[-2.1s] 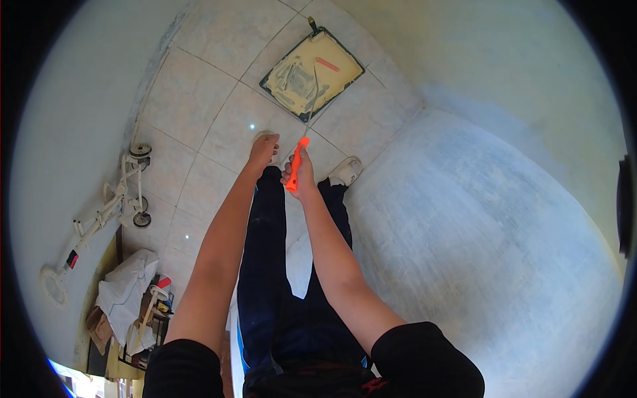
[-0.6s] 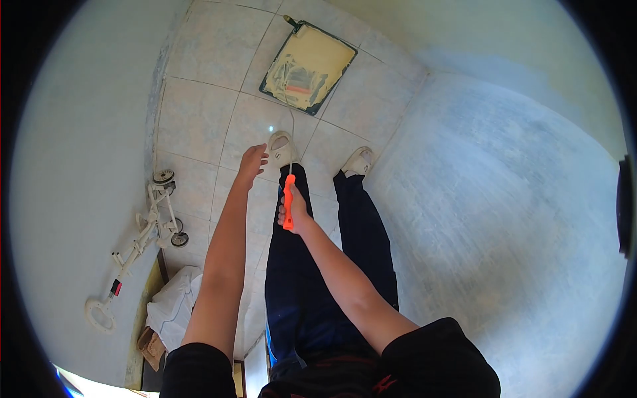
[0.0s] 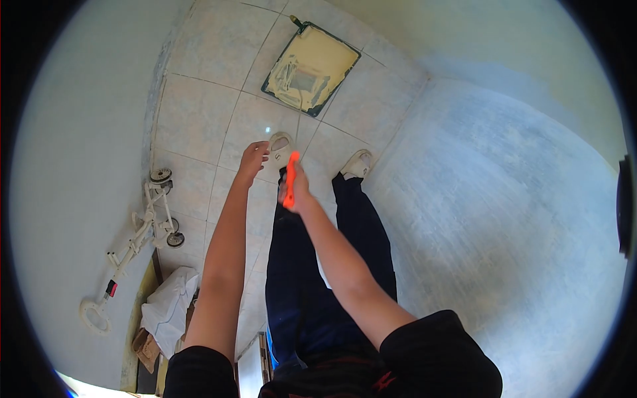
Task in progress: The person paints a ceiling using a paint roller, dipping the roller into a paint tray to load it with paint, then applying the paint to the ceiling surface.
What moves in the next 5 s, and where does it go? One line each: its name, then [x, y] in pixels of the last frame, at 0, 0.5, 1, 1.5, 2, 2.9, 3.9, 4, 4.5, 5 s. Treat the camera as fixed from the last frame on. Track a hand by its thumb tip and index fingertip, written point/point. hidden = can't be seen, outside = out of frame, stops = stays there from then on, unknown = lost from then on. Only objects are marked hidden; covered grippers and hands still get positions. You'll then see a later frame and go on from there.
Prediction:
paint roller with orange handle: [295, 156] [286, 184] [287, 155] [294, 175] [292, 164] [284, 160] [286, 155] [284, 158] [285, 183] [281, 166]
left hand: [267, 143]/[268, 144] [261, 145]/[262, 147] [262, 147]/[261, 149] [284, 138]/[282, 140] [272, 155]/[270, 159] [248, 159]/[248, 161] [252, 148]/[253, 150] [249, 151]/[250, 153] [240, 161]/[240, 162] [235, 155]/[238, 157]
right hand: [297, 163]/[285, 181] [288, 182]/[278, 202] [290, 162]/[276, 181] [296, 175]/[287, 197] [296, 167]/[286, 187] [287, 163]/[276, 183] [286, 161]/[274, 181] [285, 164]/[274, 184] [284, 182]/[278, 203] [280, 169]/[273, 190]

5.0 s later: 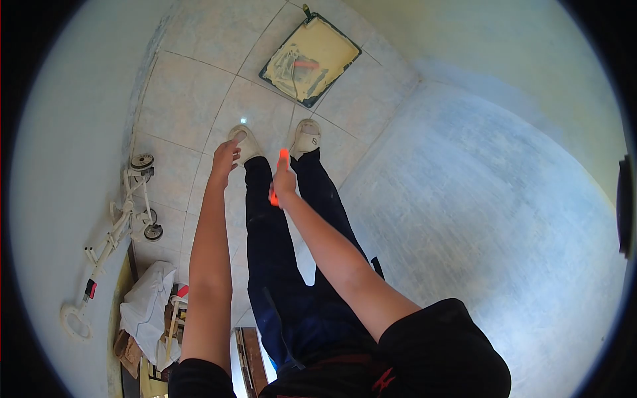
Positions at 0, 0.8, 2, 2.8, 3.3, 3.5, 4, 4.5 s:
paint roller with orange handle: [285, 153] [280, 147] [296, 155] [298, 163] [314, 165] [320, 163] [326, 169] [318, 171]
left hand: [237, 139]/[238, 142] [264, 118]/[266, 119] [294, 144]/[291, 150] [295, 148]/[295, 158] [314, 150]/[307, 158] [321, 147]/[311, 155] [327, 157]/[318, 162] [318, 152]/[309, 157]
right hand: [284, 157]/[274, 178] [279, 153]/[267, 175] [298, 159]/[292, 180] [304, 166]/[298, 188] [325, 167]/[317, 185] [328, 170]/[314, 181] [336, 173]/[328, 194] [326, 175]/[317, 197]

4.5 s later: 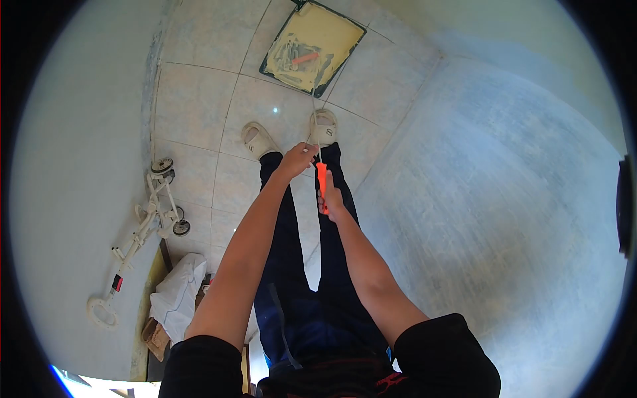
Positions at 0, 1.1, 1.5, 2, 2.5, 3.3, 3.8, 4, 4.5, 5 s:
paint roller with orange handle: [321, 167] [313, 172] [329, 176] [418, 162] [461, 109] [482, 113] [510, 142] [495, 117] [522, 161] [531, 168]
left hand: [318, 146]/[312, 152] [291, 149]/[287, 157] [305, 175]/[304, 175] [413, 171]/[405, 167] [459, 123]/[445, 117] [479, 117]/[463, 121] [480, 108]/[463, 113] [484, 105]/[467, 109] [501, 116]/[483, 119] [499, 119]/[478, 121]
right hand: [330, 171]/[321, 194] [322, 177]/[313, 201] [336, 186]/[320, 204] [417, 177]/[402, 185] [459, 117]/[451, 121] [481, 121]/[472, 129] [507, 153]/[496, 165] [490, 126]/[483, 136] [516, 177]/[507, 181] [522, 189]/[515, 193]

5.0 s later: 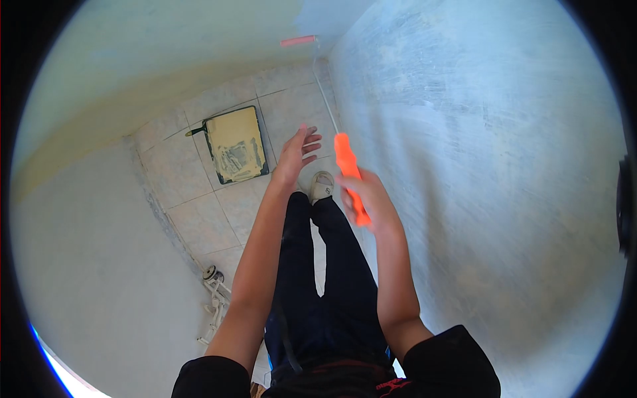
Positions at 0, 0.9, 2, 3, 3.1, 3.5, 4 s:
paint roller with orange handle: [342, 140] [331, 124] [348, 116] [385, 189] [405, 219] [372, 165] [447, 211]
left hand: [302, 126]/[314, 130] [304, 125]/[318, 131] [318, 132]/[326, 136] [371, 176]/[375, 165] [404, 224]/[399, 191] [393, 292]/[351, 214] [432, 317]/[401, 246]
right hand: [338, 174]/[341, 181] [327, 155]/[330, 161] [345, 146]/[350, 151] [381, 253]/[380, 250] [391, 287]/[391, 283] [364, 205]/[361, 211] [426, 255]/[423, 260]

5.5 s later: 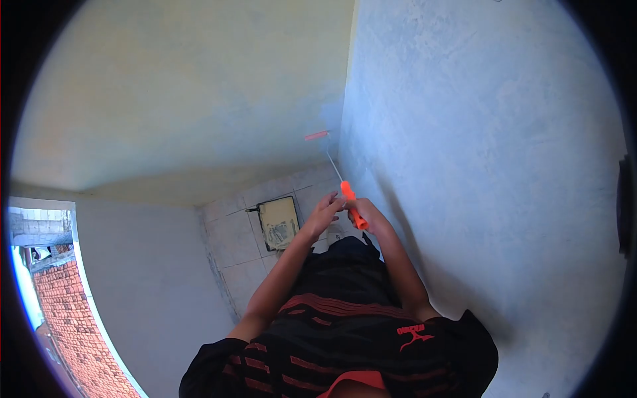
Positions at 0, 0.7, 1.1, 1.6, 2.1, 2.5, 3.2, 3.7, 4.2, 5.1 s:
paint roller with orange handle: [345, 185] [334, 186] [339, 193] [327, 180] [325, 172] [338, 188] [342, 194] [336, 180] [340, 191] [331, 194]
left hand: [343, 197]/[337, 193] [325, 182]/[320, 179] [327, 183]/[323, 181] [325, 188]/[324, 186] [317, 184]/[321, 187] [318, 184]/[325, 189] [339, 192]/[347, 196] [338, 182]/[343, 186] [342, 192]/[345, 195] [334, 196]/[337, 191]
right hand: [345, 203]/[346, 210] [335, 207]/[337, 212] [338, 217]/[340, 221] [326, 191]/[323, 198] [323, 185]/[323, 190] [336, 205]/[338, 207] [339, 214]/[341, 214] [335, 195]/[336, 197] [341, 196]/[338, 205] [338, 197]/[329, 213]

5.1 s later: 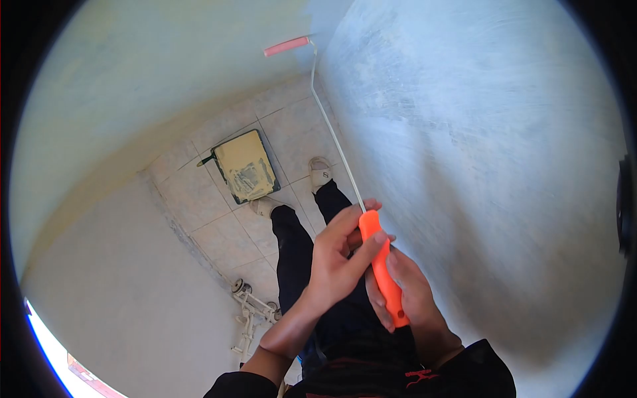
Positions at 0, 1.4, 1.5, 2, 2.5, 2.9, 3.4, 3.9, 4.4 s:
paint roller with orange handle: [369, 219] [337, 114] [341, 119] [365, 170] [361, 161] [342, 133] [330, 110] [328, 108] [344, 131]
left hand: [378, 228]/[375, 201] [343, 118]/[346, 125] [347, 125]/[350, 131] [377, 189]/[373, 174] [372, 177]/[370, 168] [348, 137]/[349, 144] [333, 110]/[339, 119] [331, 116]/[335, 115] [350, 150]/[343, 135]
right hand: [393, 242]/[371, 272] [349, 120]/[345, 135] [353, 127]/[349, 144] [386, 194]/[364, 207] [382, 182]/[365, 199] [353, 143]/[348, 159] [337, 114]/[333, 123] [330, 115]/[332, 123] [349, 150]/[349, 158]

